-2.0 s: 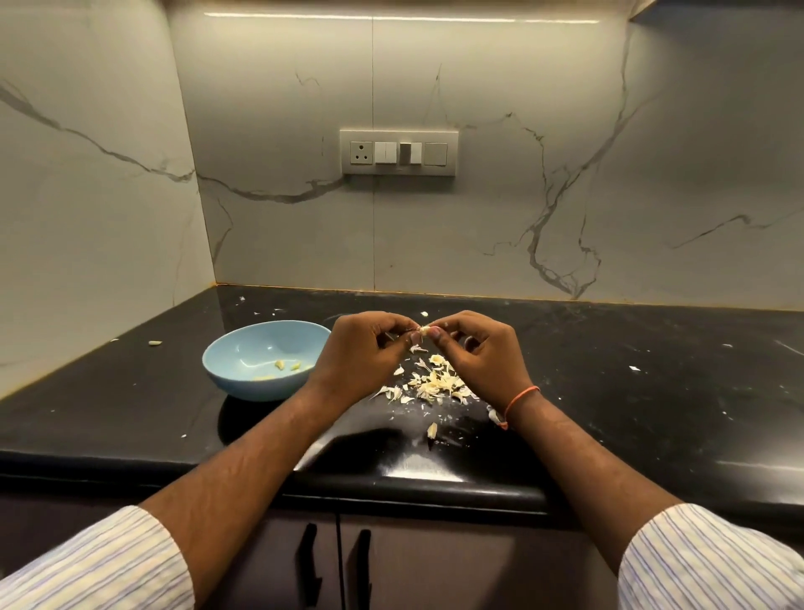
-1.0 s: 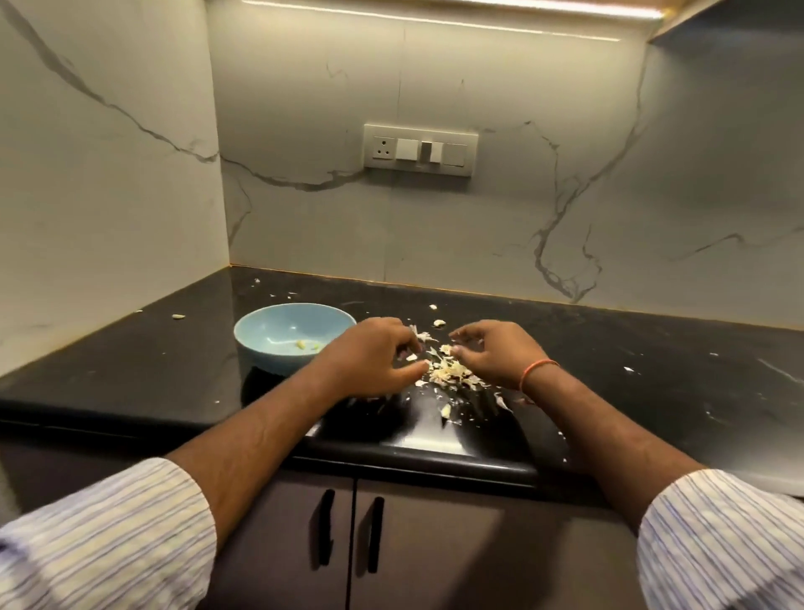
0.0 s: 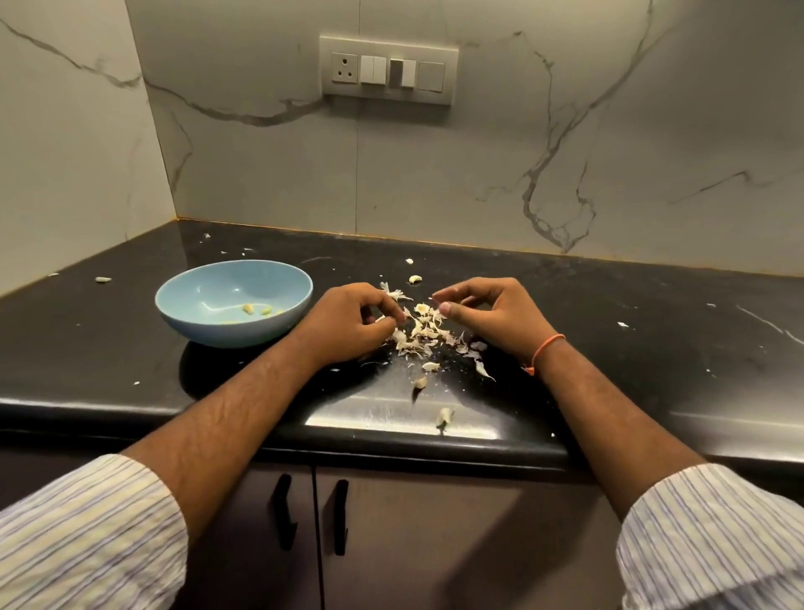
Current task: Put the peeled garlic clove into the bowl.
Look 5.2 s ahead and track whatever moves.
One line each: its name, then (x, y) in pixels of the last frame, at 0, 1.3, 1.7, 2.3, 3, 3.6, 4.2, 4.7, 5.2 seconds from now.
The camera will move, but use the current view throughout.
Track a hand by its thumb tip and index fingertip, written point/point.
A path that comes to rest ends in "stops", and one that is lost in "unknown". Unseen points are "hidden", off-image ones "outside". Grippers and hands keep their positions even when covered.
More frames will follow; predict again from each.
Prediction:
garlic clove: hidden (402, 311) (414, 308) (454, 294) (465, 310) (401, 298) (402, 299) (397, 289) (414, 280)
left hand: (391, 323)/(402, 322) (398, 318)/(395, 298) (401, 321)/(407, 311) (397, 305)/(404, 289) (397, 310)/(403, 284) (397, 303)/(401, 287) (399, 303)/(396, 298) (391, 293)/(392, 296) (388, 299)/(392, 294)
right hand: (444, 311)/(439, 301) (410, 318)/(412, 312) (421, 309)/(420, 308) (456, 289)/(465, 290) (461, 310)/(472, 312) (405, 300)/(411, 307) (407, 304)/(406, 301) (404, 291)/(405, 280) (416, 282)/(416, 287)

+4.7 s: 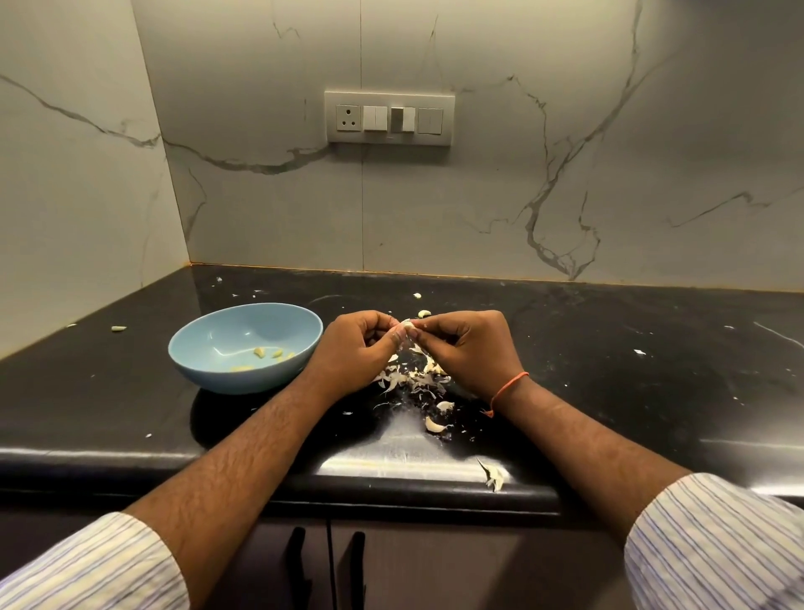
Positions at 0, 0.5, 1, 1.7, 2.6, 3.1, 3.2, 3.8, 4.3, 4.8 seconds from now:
garlic clove: (407, 326) (424, 316) (415, 330) (415, 334) stops
left hand: (401, 330)/(402, 333) (399, 336)/(402, 331) (411, 348)/(402, 339) (413, 339)/(414, 330) (401, 339)/(404, 340) (398, 334)/(402, 339) (398, 335)/(403, 338) (409, 339)/(410, 330) stops
right hand: (415, 328)/(415, 317) (426, 318)/(426, 323) (422, 330)/(422, 342) (420, 335)/(417, 333) (417, 331)/(417, 331) (417, 332)/(414, 342) (417, 332)/(416, 343) (415, 340)/(421, 329) stops

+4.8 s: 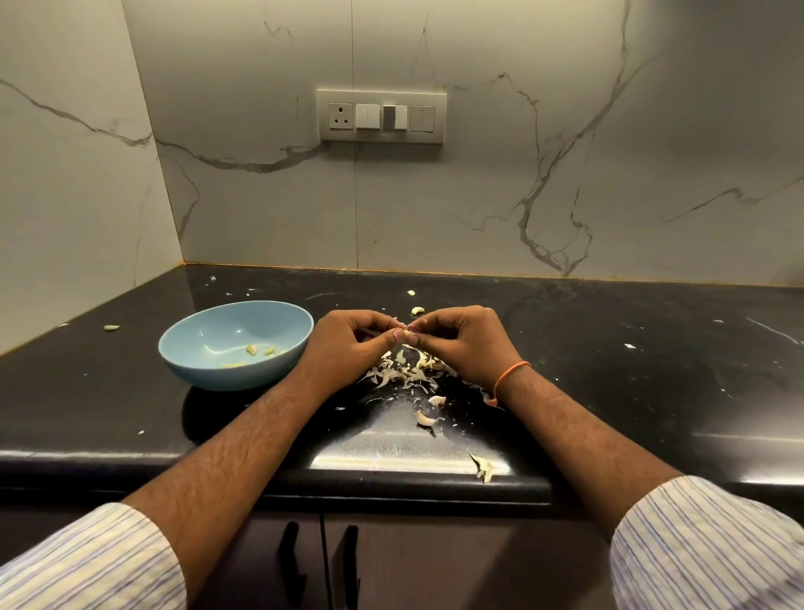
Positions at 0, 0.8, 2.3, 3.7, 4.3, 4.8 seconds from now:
garlic clove: (403, 331) (400, 328) (389, 308) (411, 328) (414, 336) (414, 335)
left hand: (400, 334)/(399, 327) (397, 332)/(400, 339) (385, 305)/(395, 313) (403, 328)/(408, 322) (410, 342)/(413, 327) (408, 343)/(413, 331)
right hand: (410, 340)/(411, 327) (409, 337)/(409, 326) (412, 311)/(415, 311) (421, 327)/(415, 340) (414, 329)/(427, 350) (444, 315)/(447, 332)

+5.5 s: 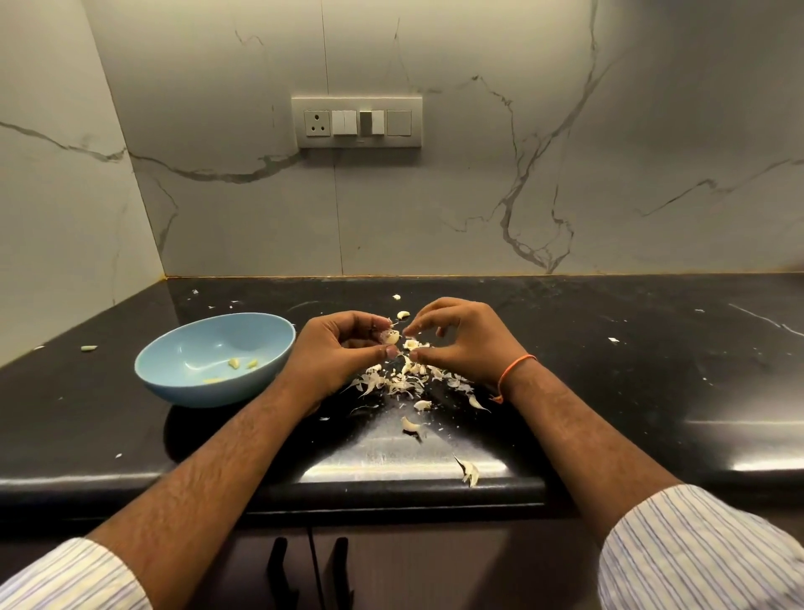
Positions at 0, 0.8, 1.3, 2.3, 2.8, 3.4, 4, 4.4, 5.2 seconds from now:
garlic clove: (389, 337) (389, 340) (409, 335) hidden hidden hidden hidden hidden hidden
curved garlic clove: (411, 426) (411, 426) (411, 426) (411, 426) (411, 426) (411, 426) (405, 413) (392, 359) (394, 354)
left hand: (392, 356)/(388, 327) (392, 360)/(390, 329) (400, 346)/(400, 335) (211, 324)/(229, 317) (379, 350)/(360, 376) (373, 342)/(379, 353) (372, 342)/(381, 348) (389, 357)/(390, 379) (384, 358)/(386, 356)
right hand: (410, 352)/(409, 336) (399, 344)/(399, 337) (413, 333)/(416, 332) (267, 328)/(264, 320) (430, 428)/(415, 376) (420, 349)/(436, 359) (401, 408)/(404, 403) (388, 367)/(391, 354) (395, 357)/(401, 357)

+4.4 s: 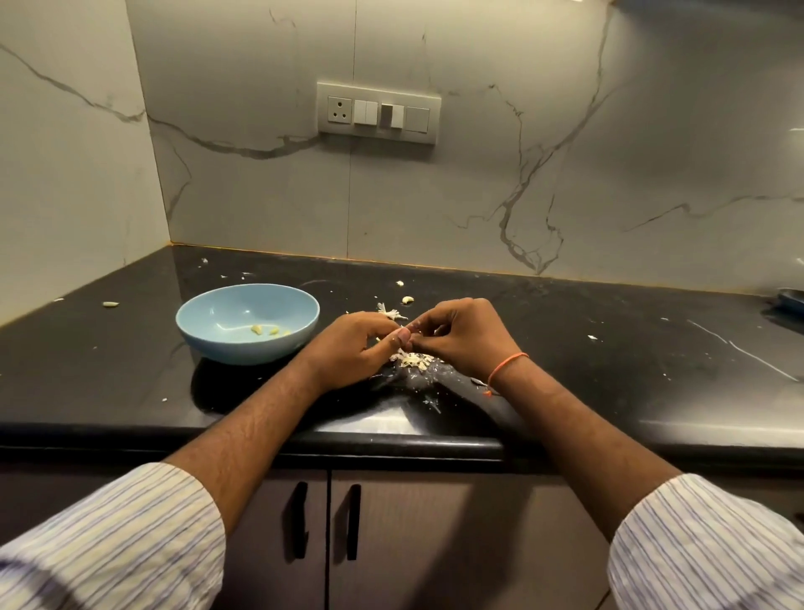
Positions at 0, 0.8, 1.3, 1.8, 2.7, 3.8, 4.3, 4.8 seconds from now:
curved garlic clove: (408, 335) (411, 330) (436, 335) (407, 333) (398, 319) stops
left hand: (407, 332)/(405, 352) (401, 333)/(402, 332) (398, 330)/(401, 323) (407, 345)/(408, 328) (392, 324)/(401, 318) (398, 325)/(398, 315) (403, 322)/(400, 312) (400, 326)/(400, 325)
right hand: (405, 342)/(408, 331) (412, 333)/(416, 334) (453, 351)/(454, 361) (410, 332)/(408, 329) (405, 325)/(406, 314) stops

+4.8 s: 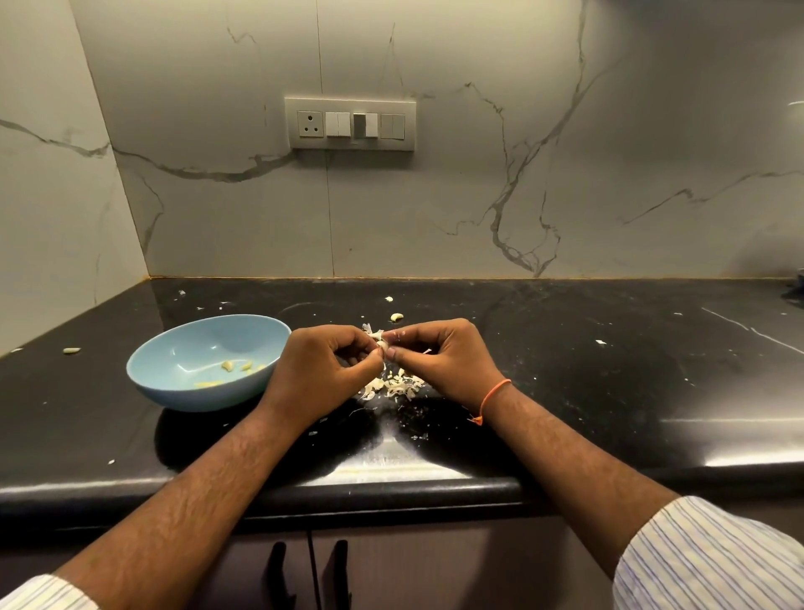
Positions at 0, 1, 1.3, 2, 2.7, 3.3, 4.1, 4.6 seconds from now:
left hand: (381, 353)/(381, 351) (385, 361)/(379, 354) (384, 350)/(385, 336) (380, 346)/(385, 339) (373, 344)/(379, 342) (378, 350)/(377, 355) (391, 361)/(390, 336) (382, 348)/(386, 334)
right hand: (390, 352)/(389, 335) (403, 339)/(396, 328) (391, 346)/(392, 340) (394, 347)/(393, 349) (394, 344)/(397, 349) (391, 352)/(400, 354) (394, 347)/(398, 348) (401, 337)/(402, 344)

